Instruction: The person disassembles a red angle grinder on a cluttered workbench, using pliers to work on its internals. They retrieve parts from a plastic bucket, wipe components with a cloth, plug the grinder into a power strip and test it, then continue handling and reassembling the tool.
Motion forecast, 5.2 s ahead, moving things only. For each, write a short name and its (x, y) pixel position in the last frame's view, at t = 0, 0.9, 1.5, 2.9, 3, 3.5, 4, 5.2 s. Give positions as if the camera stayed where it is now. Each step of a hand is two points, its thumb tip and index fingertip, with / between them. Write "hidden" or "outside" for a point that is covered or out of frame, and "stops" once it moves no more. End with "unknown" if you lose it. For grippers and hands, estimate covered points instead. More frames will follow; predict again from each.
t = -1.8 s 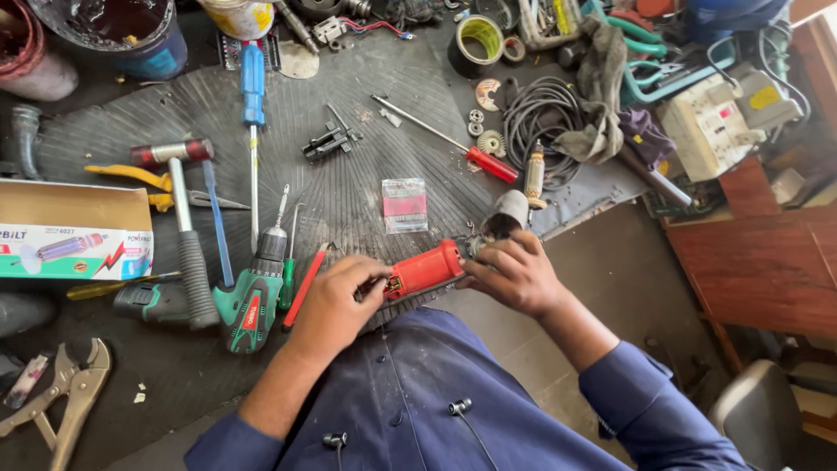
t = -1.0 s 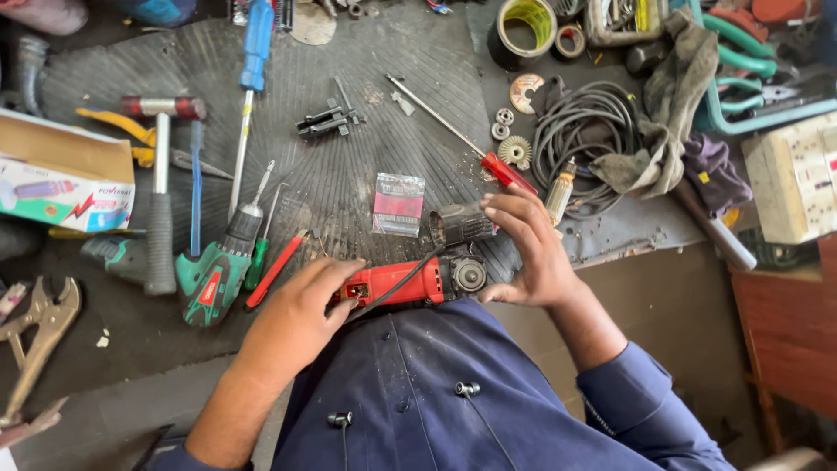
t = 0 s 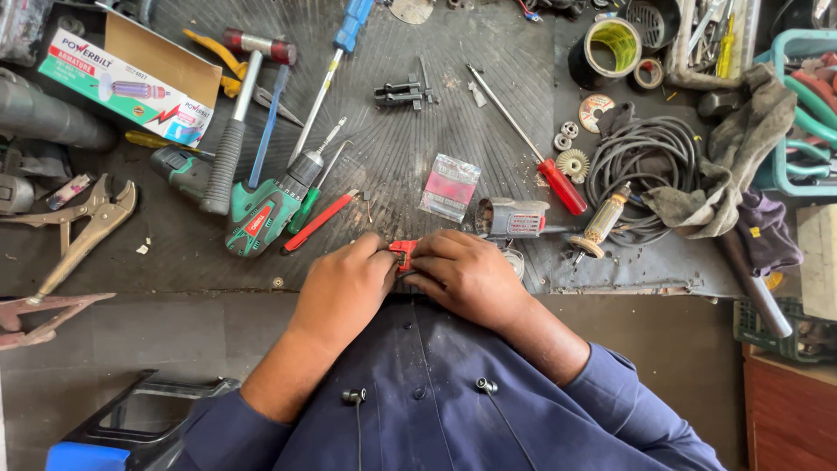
red angle grinder: (408, 254) (411, 252) (407, 254) (414, 235) (420, 233) (445, 242) (439, 241) (414, 245)
green-handled cutting pliers: (811, 111) (811, 111) (811, 111) (811, 111) (811, 111) (811, 111) hidden (288, 274)
left hand: (389, 269)/(382, 271) (394, 267)/(382, 267) (395, 262)/(384, 249) (393, 258)/(389, 241) (394, 258)/(392, 239) (391, 254)/(388, 242) (353, 236)/(352, 227) (276, 250)/(288, 256)
right hand: (412, 284)/(419, 265) (412, 282)/(423, 273) (426, 274)/(414, 251) (405, 264)/(408, 244) (404, 260)/(409, 244) (730, 76)/(756, 65) outside (416, 266)/(412, 218)

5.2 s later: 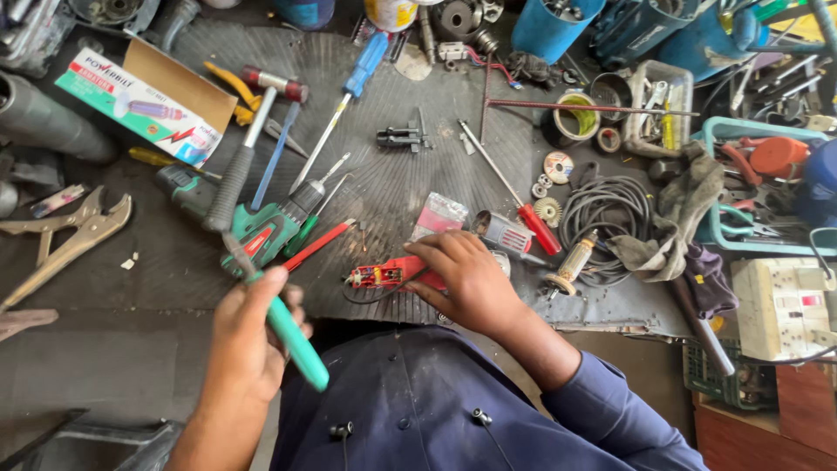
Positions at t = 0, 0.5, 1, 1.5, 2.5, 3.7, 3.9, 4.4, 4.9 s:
green-handled cutting pliers: (268, 301) (269, 420) (359, 359) (419, 341) (426, 333) stops
left hand: (274, 270)/(282, 278) (307, 367)/(310, 320) (338, 372)/(356, 360) (393, 350)/(408, 358) (399, 337)/(421, 340) (407, 339)/(428, 337) stops
right hand: (409, 292)/(408, 247) (403, 291)/(410, 276) (406, 275)/(411, 266) stops

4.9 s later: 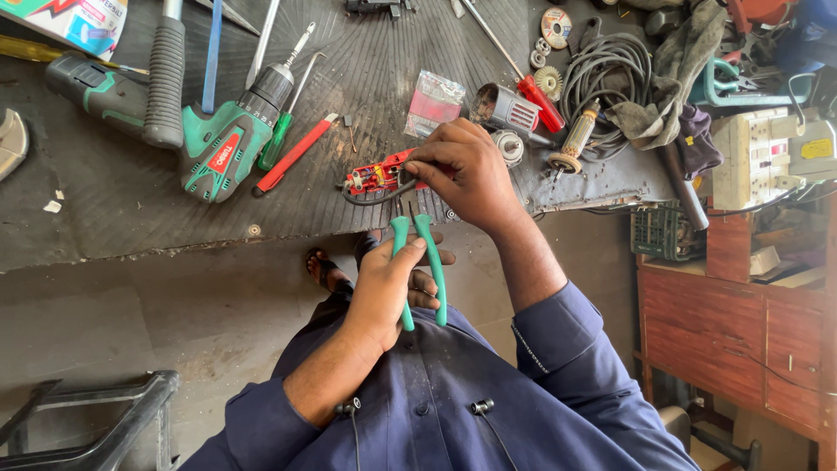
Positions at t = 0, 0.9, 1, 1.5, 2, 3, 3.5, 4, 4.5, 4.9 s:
red angle grinder: (399, 169) (398, 170) (398, 170) (398, 170) (397, 171) (406, 177) (433, 158) (438, 166) (443, 213) (447, 184)
green-handled cutting pliers: (412, 241) (411, 240) (411, 240) (411, 239) (408, 239) (291, 258) (339, 206) (327, 212) (289, 160) (330, 185)
left hand: (419, 241)/(438, 237) (415, 238)/(438, 239) (414, 236)/(438, 240) (419, 231)/(437, 244) (410, 216)/(432, 249) (332, 272)/(317, 256) (373, 200)/(349, 184) (354, 202)/(338, 184) (338, 166)/(330, 166) (353, 188)/(341, 184)
right hand: (410, 170)/(417, 160) (411, 169)/(413, 159) (409, 170)/(413, 160) (410, 170)/(412, 160) (414, 163)/(418, 157) (417, 209)/(423, 188) (461, 161)/(486, 139) (491, 189)/(499, 139) (527, 183)/(505, 196) (518, 173)/(524, 162)

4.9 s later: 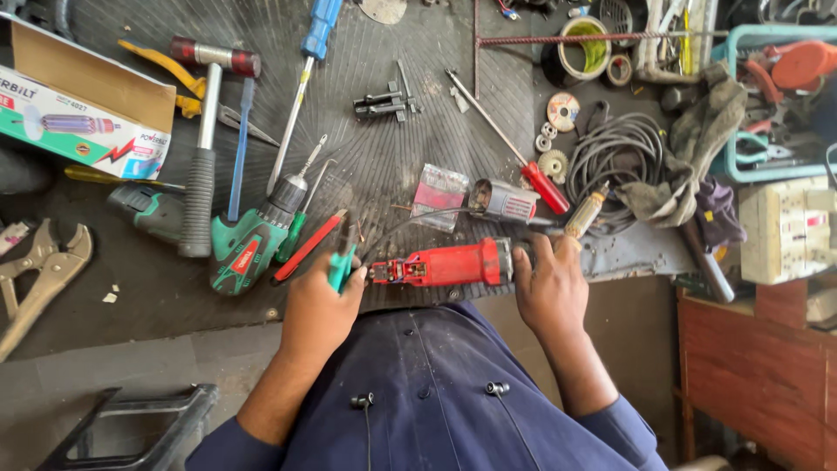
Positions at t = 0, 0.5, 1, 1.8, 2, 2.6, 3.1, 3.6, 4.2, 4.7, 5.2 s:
red angle grinder: (451, 264) (447, 273) (433, 274) (442, 274) (442, 273) (443, 273) (439, 271) (435, 269) (423, 274) stops
green-handled cutting pliers: (343, 262) (323, 210) (323, 215) (324, 222) (324, 222) (324, 222) (324, 222) (324, 222) (330, 211) (319, 217) (303, 281)
left hand: (362, 270)/(351, 265) (332, 247)/(329, 215) (364, 214)/(366, 215) (409, 285)/(412, 270) (410, 289)/(417, 273) (407, 281)/(408, 275) (410, 289)/(405, 282) (407, 279)/(400, 279) (333, 263)/(319, 235) (336, 262)/(300, 239) (305, 383)/(307, 359)
right hand: (522, 252)/(529, 240) (461, 308)/(474, 259) (441, 297)/(443, 271) (442, 296)/(444, 270) (443, 296)/(443, 268) (449, 298)/(443, 265) (444, 297)/(443, 265) (438, 291)/(437, 266) (435, 285)/(426, 273) (442, 258)/(428, 245) (440, 270)/(428, 253)

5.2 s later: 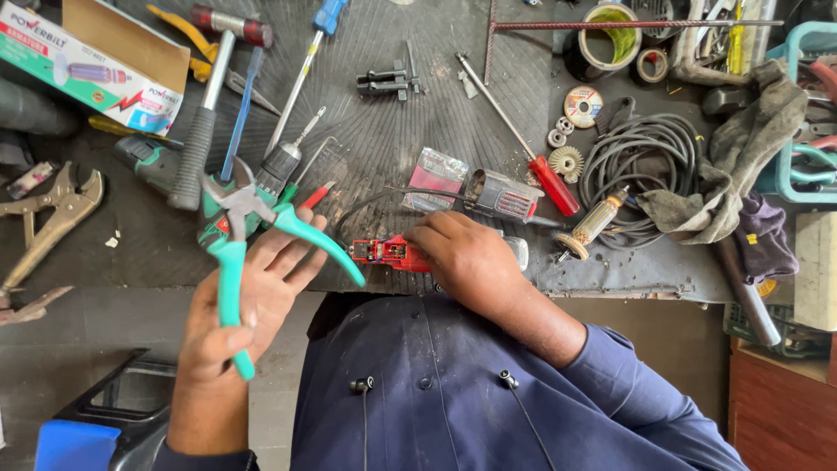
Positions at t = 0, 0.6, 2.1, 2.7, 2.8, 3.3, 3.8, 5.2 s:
green-handled cutting pliers: (258, 233) (317, 257) (342, 262) (340, 263) (339, 263) (339, 262) (339, 262) (203, 286)
left hand: (242, 335)/(251, 313) (292, 276)/(309, 228) (303, 273)/(340, 227) (308, 268)/(342, 230) (305, 268)/(340, 234) (305, 267)/(335, 234) (307, 267)/(331, 236) (242, 300)/(264, 254)
right hand: (424, 256)/(412, 236) (427, 256)/(413, 236) (426, 260)/(413, 240) (425, 261)/(413, 241) (427, 262)/(413, 241) (429, 260)/(417, 238) (423, 256)/(419, 239) (435, 253)/(440, 226)

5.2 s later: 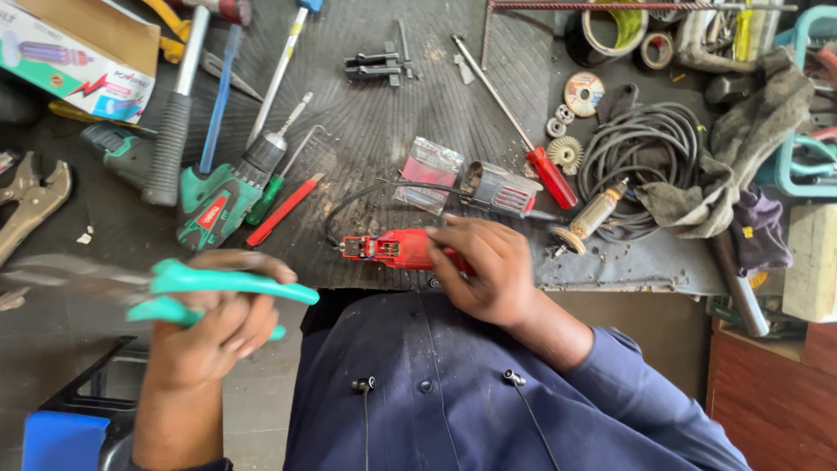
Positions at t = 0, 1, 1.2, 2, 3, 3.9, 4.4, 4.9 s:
red angle grinder: (416, 249) (439, 230) (439, 230) hidden hidden hidden hidden hidden
green-handled cutting pliers: (183, 290) (317, 212) (317, 212) hidden hidden hidden hidden hidden
left hand: (226, 306)/(249, 256) (316, 278)/(316, 267) (324, 349)/(328, 341) (366, 462)/(379, 454) outside outside outside outside
right hand: (430, 250)/(435, 223) (507, 302)/(518, 304) (479, 369)/(486, 374) outside outside outside outside outside

